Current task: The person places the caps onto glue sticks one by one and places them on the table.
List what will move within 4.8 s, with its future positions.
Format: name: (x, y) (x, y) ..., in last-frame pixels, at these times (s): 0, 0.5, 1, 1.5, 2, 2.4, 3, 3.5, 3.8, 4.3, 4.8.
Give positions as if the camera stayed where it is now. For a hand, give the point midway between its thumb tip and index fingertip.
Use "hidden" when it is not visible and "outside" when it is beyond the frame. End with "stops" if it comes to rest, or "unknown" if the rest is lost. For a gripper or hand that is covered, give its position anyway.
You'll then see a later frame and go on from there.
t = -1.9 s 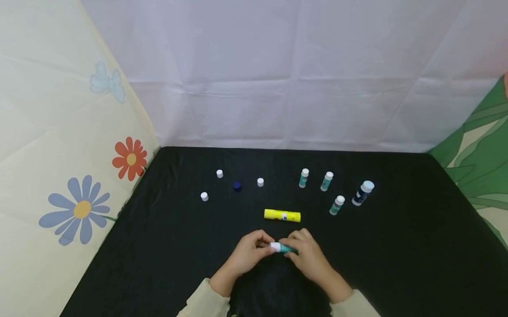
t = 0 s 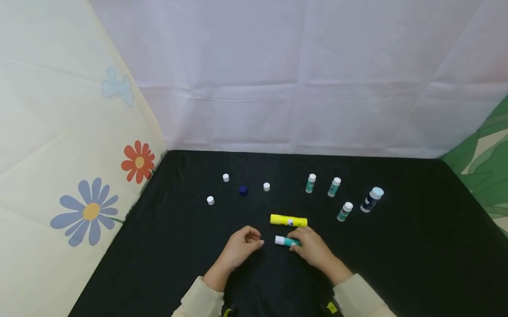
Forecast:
left hand: (273, 240) (262, 236) (253, 232) (249, 229) (244, 224) (240, 219) (234, 212) (229, 208) (226, 207) (224, 204) (221, 202)
right hand: (300, 244) (299, 243) (303, 240) (318, 230) (328, 228) (338, 226) (346, 224) (351, 224) (353, 222) stops

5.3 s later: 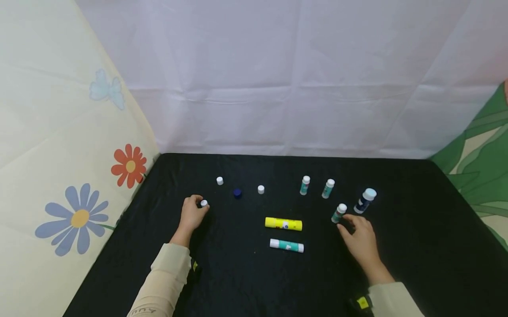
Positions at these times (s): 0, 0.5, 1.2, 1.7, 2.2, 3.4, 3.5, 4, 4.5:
small white cap: (204, 204) (204, 203) (204, 203) (205, 204) (206, 205) (230, 207) (231, 208) (240, 209) (244, 211)
teal glue stick: (339, 213) (339, 213) (339, 213) (338, 214) (340, 216) (337, 217) (336, 217) (331, 216) (329, 217)
left hand: (215, 203) (214, 203) (215, 203) (215, 204) (216, 204) (240, 207) (241, 208) (250, 209) (254, 210)
right hand: (353, 221) (353, 221) (352, 215) (350, 214) (351, 216) (348, 218) (347, 217) (342, 217) (339, 218)

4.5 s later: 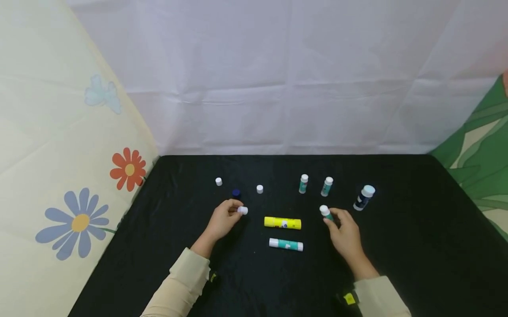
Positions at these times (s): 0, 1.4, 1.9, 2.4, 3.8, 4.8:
small white cap: (243, 210) (250, 215) (255, 217) (258, 220) (263, 226) (265, 230)
teal glue stick: (328, 215) (313, 220) (307, 225) (305, 226) (297, 234) (293, 237)
left hand: (253, 210) (259, 214) (264, 216) (267, 219) (272, 225) (273, 229)
right hand: (338, 216) (323, 221) (316, 225) (313, 226) (306, 234) (301, 239)

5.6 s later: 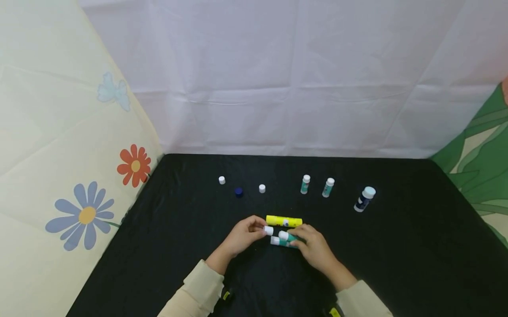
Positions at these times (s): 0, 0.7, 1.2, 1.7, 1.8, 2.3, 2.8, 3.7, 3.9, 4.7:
small white cap: (269, 231) (274, 232) (275, 235) (276, 236) (276, 236) (276, 237) (278, 238) (279, 235) (279, 234) (281, 227)
left hand: (278, 230) (282, 232) (283, 234) (284, 236) (284, 236) (285, 236) (286, 237) (287, 235) (287, 234) (281, 229)

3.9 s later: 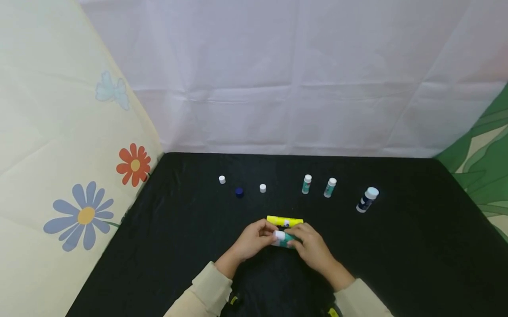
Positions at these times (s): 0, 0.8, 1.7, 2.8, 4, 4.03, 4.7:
small white cap: (279, 235) (281, 228) (280, 232) (279, 240) (276, 252) (276, 252) (276, 257)
teal glue stick: (291, 238) (293, 230) (292, 235) (291, 243) (288, 255) (288, 255) (288, 259)
left hand: (287, 235) (282, 231) (278, 227) (268, 222) (260, 215) (260, 214) (258, 211)
right hand: (297, 238) (300, 231) (299, 235) (298, 245) (295, 255) (295, 256) (295, 262)

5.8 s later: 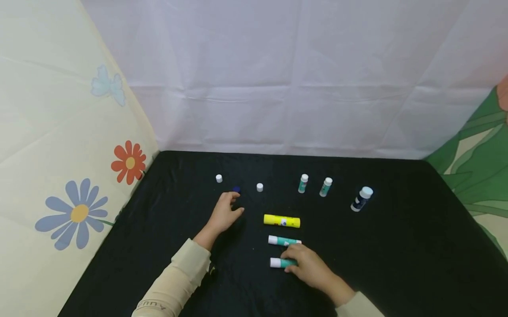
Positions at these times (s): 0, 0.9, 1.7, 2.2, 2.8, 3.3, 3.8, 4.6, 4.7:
right hand: (293, 266) (293, 268) (294, 265) (299, 257) (314, 240) (326, 232) (333, 228) (337, 227) (338, 226)

